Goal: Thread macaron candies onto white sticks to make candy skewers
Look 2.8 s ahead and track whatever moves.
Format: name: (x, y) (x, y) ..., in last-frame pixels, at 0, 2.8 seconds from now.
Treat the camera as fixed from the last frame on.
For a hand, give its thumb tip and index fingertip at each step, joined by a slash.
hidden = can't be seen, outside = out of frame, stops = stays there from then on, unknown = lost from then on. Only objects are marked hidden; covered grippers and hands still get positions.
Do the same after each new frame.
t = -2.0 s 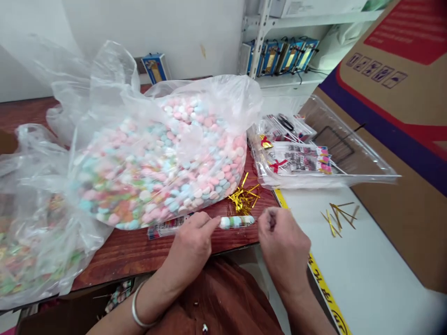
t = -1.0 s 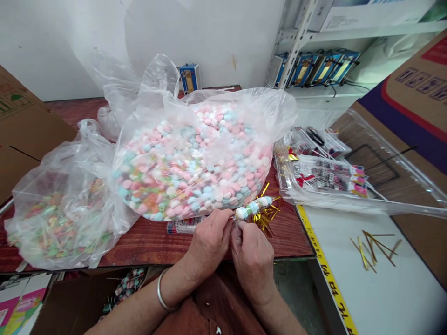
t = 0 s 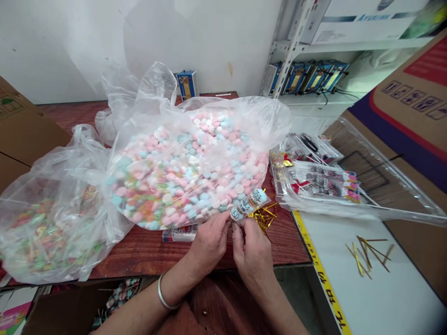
left hand: (230, 223)/(238, 213) (133, 183)/(139, 176)

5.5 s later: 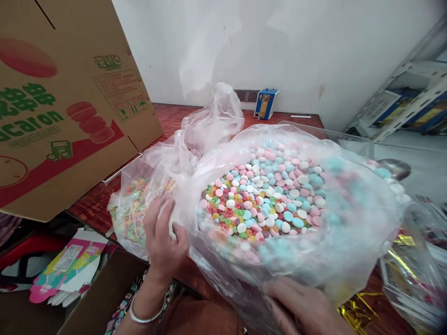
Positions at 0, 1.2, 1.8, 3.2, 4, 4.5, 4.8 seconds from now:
large clear plastic bag of pastel macaron candies: (283, 205) (275, 184) stops
left hand: (181, 223)/(178, 202) (227, 224)/(228, 224) (228, 209)/(229, 205) stops
right hand: (266, 294)/(261, 305) (260, 199)/(259, 207) (246, 195)/(243, 196) (235, 198)/(242, 201) (239, 185)/(243, 194) (229, 184)/(225, 183) (234, 173)/(239, 178)

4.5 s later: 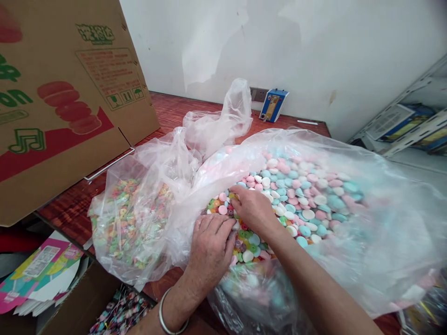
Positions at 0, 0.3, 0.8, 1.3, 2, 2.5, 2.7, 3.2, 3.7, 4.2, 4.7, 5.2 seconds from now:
left hand: (233, 231)/(236, 223) (233, 231)/(236, 223) (233, 231)/(237, 223) (229, 230)/(236, 214) (236, 231)/(247, 219) (234, 231)/(242, 219) (244, 239)/(252, 232) (235, 239)/(241, 234) (235, 238)/(240, 233) (258, 235)/(260, 233) (252, 236)/(254, 233) (252, 236)/(254, 233)
right hand: (235, 198)/(229, 196) (244, 188)/(249, 195) (266, 204)/(273, 213) (252, 226)/(247, 228) (258, 218)/(255, 227) (266, 220)/(266, 222) (274, 216)/(270, 226) (258, 233)/(260, 243) (259, 233)/(261, 237) (283, 219)/(275, 220) (277, 219)/(277, 228) (275, 225)/(264, 220)

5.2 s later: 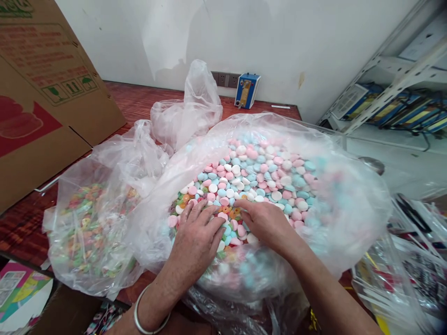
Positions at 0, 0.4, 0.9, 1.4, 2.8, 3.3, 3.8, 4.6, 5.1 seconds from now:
left hand: (223, 226)/(225, 222) (223, 226)/(226, 221) (223, 226)/(226, 222) (223, 226)/(226, 220) (233, 230)/(235, 231) (237, 226)/(255, 214) (231, 221)/(237, 220) (235, 233)/(246, 230) (257, 236)/(270, 224)
right hand: (247, 211)/(237, 208) (245, 214)/(240, 212) (243, 212)/(235, 211) (251, 208)/(251, 208) (248, 196)/(243, 198) (276, 224)/(270, 225) (258, 207)/(259, 215) (267, 224)/(264, 227) (314, 212)/(306, 219)

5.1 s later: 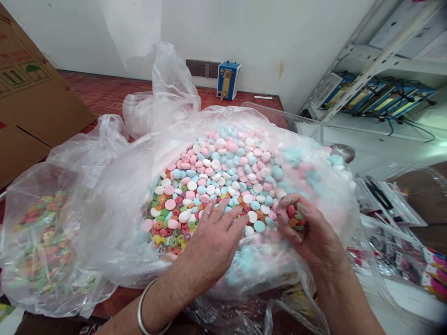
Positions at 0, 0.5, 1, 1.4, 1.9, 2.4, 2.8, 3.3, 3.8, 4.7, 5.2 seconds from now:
handful of colorful ring candies: (295, 219) hidden hidden hidden hidden hidden (297, 216) (281, 214) hidden hidden hidden
left hand: (237, 231)/(250, 217) (233, 223)/(235, 221) (228, 220)/(231, 211) (233, 223)/(236, 211) (230, 223)/(227, 212) (235, 228)/(240, 216) (232, 227)/(229, 226) (245, 229)/(243, 206) (238, 231)/(238, 217) (250, 229)/(244, 208) (245, 247)/(245, 233)
right hand: (288, 202)/(282, 209) (272, 219)/(266, 220) (256, 217)/(253, 220) (251, 206)/(249, 210) (262, 210)/(258, 220) (249, 220)/(244, 221) (292, 200)/(287, 207) (282, 190)/(268, 198) (241, 208)/(237, 212) (280, 220)/(277, 227) (262, 239)/(263, 252)

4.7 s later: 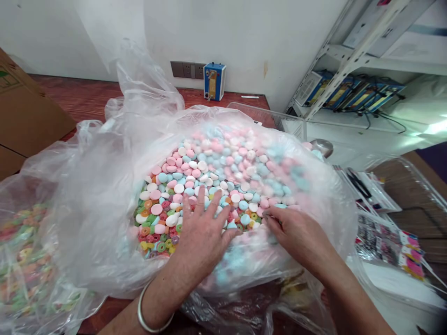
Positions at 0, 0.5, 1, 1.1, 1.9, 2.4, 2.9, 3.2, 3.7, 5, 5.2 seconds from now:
handful of colorful ring candies: hidden hidden hidden hidden hidden hidden (261, 203) (276, 208) hidden (265, 216) (279, 218)
left hand: (239, 228)/(232, 207) (234, 246)/(234, 232) (233, 245)/(233, 233) (234, 245)/(234, 232) (229, 224)/(222, 209) (222, 221)/(220, 205) (224, 224)/(224, 208) (229, 228)/(227, 212) (226, 230)/(220, 226) (224, 239)/(226, 240) (235, 243)/(234, 228)
right hand: (268, 216)/(266, 224) (251, 237)/(253, 249) (249, 221)/(244, 221) (249, 219)/(243, 221) (239, 210)/(239, 217) (238, 207)/(240, 213) (242, 200)/(244, 204) (272, 196)/(268, 201) (251, 222)/(248, 227) (248, 213)/(253, 221) (275, 201)/(267, 209)

